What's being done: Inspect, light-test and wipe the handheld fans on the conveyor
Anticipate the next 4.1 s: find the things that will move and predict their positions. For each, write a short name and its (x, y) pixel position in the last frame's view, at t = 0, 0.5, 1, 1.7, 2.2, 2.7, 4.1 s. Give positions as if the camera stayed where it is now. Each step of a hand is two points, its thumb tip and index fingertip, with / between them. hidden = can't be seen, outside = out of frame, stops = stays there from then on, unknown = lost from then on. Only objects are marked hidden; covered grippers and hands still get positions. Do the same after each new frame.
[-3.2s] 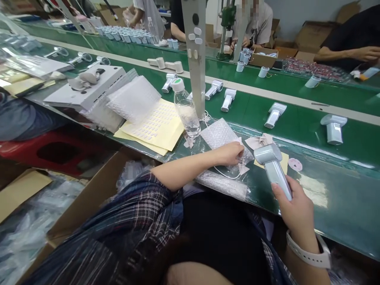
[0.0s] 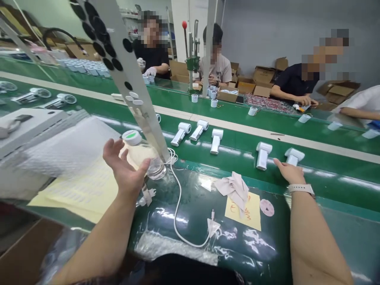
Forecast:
light blue handheld fan: (263, 155) (226, 171) (195, 177) (199, 190) (193, 223) (180, 187) (177, 179)
light blue handheld fan: (293, 158) (236, 167) (205, 175) (211, 195) (208, 189) (205, 183) (195, 172)
light blue handheld fan: (199, 130) (199, 130) (199, 130) (189, 156) (180, 180) stops
light blue handheld fan: (217, 140) (217, 140) (216, 142) (203, 161) (191, 179) stops
white charging cable: (176, 218) (176, 218) (176, 218) (176, 218) (176, 218) hidden (164, 251)
left hand: (154, 159)/(115, 140) (205, 197)/(223, 182) (183, 182)/(201, 179) (184, 188)/(211, 194) (171, 235)/(201, 249) (155, 190)/(194, 199) (149, 179)/(185, 189)
right hand: (271, 161)/(278, 165) (231, 193)/(238, 177) (213, 153)/(218, 150) unknown

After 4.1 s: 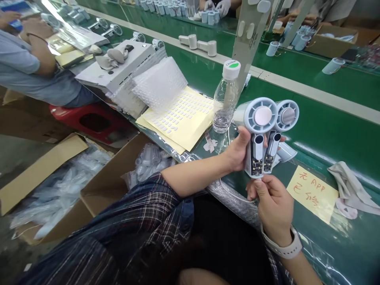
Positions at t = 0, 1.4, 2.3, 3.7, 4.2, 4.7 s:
light blue handheld fan: (256, 133) (295, 171) (291, 157) (289, 153) (286, 157) (304, 159)
light blue handheld fan: (279, 132) (360, 200) (331, 180) (325, 181) (321, 180) (338, 186)
white charging cable: (229, 188) (237, 189) stops
left hand: (246, 119)/(263, 146) (290, 188)/(292, 174) (289, 194)/(286, 163) (289, 184)/(286, 158) (289, 155)/(271, 152) (293, 183)/(291, 163)
right hand: (255, 174)/(253, 184) (297, 195)/(317, 174) (299, 186)/(307, 180) (305, 185)/(303, 172) (337, 177)/(302, 171) (334, 201)/(308, 183)

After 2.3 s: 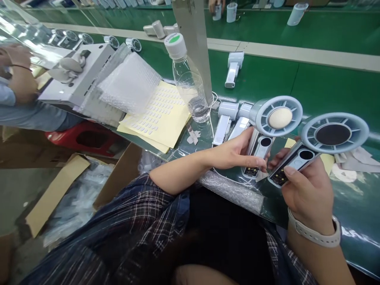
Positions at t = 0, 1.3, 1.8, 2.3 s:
light blue handheld fan: (315, 149) (310, 151) (306, 150) (319, 154)
left hand: (267, 173)/(265, 141) (265, 163)/(265, 135) (261, 132)/(251, 132) (259, 162)/(267, 140)
right hand: (281, 162)/(292, 154) (289, 159)/(288, 146) (321, 144)/(287, 145) (315, 171)/(289, 157)

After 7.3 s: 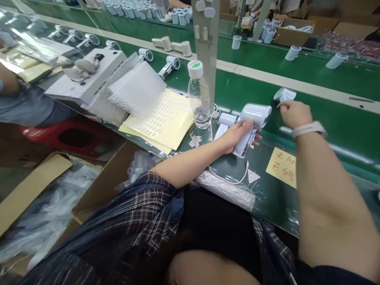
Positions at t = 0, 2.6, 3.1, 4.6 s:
light blue handheld fan: (251, 127) (275, 148) (264, 130) (262, 128)
light blue handheld fan: hidden (310, 149) (303, 150) (294, 151)
left hand: (257, 116)/(258, 126) (265, 154)/(268, 149) (271, 154)/(263, 137) (269, 147)/(262, 134)

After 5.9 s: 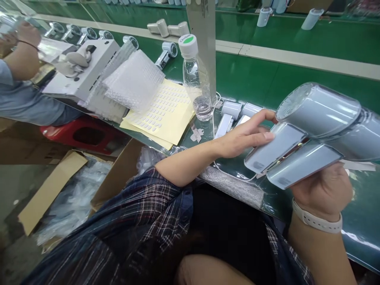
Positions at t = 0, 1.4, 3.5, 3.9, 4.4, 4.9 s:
light blue handheld fan: (249, 113) (249, 113) (249, 113) (249, 113) (267, 109) (258, 87)
light blue handheld fan: hidden (287, 133) (299, 181) (339, 180) outside hidden
light blue handheld fan: (327, 152) (324, 150) (283, 212) (365, 188) outside hidden
right hand: (323, 150)/(309, 149) (321, 148)/(318, 134) (304, 199)/(318, 151) (336, 189)/(372, 172) outside (257, 101)/(257, 94)

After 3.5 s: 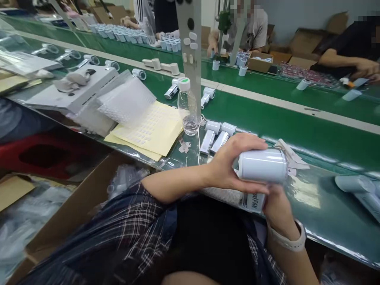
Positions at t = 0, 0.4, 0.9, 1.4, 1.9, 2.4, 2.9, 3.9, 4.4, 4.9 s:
light blue handheld fan: (223, 137) (223, 137) (236, 126) (238, 119) (216, 115) (226, 119) (217, 115) (211, 113) (230, 126) (252, 141)
light blue handheld fan: (261, 170) (295, 179) (371, 179) hidden hidden hidden hidden hidden hidden hidden
light blue handheld fan: (256, 199) (310, 182) outside hidden hidden hidden hidden hidden hidden hidden
light blue handheld fan: (207, 97) (207, 97) (207, 97) (207, 97) (217, 100) (236, 117) (233, 114) (229, 113) (248, 117) (271, 121)
white charging cable: (199, 154) (199, 154) (199, 154) (199, 154) (199, 154) (207, 177) (207, 173) (209, 175) (211, 175) (212, 172)
left hand: (263, 206)/(263, 147) (229, 140)/(226, 128) (230, 138)/(228, 128) (246, 130)/(245, 131) (219, 103)/(231, 120) (227, 116)/(237, 124) (211, 100)/(228, 122) (204, 100)/(224, 124) unknown
right hand: (267, 183)/(272, 151) (295, 185)/(312, 170) (329, 169)/(339, 158) (233, 121)/(232, 117) (220, 103)/(223, 106) (233, 160)/(238, 164) (223, 156)/(225, 157) (230, 157)/(230, 167) (236, 153)/(235, 164) (250, 154)/(256, 140)

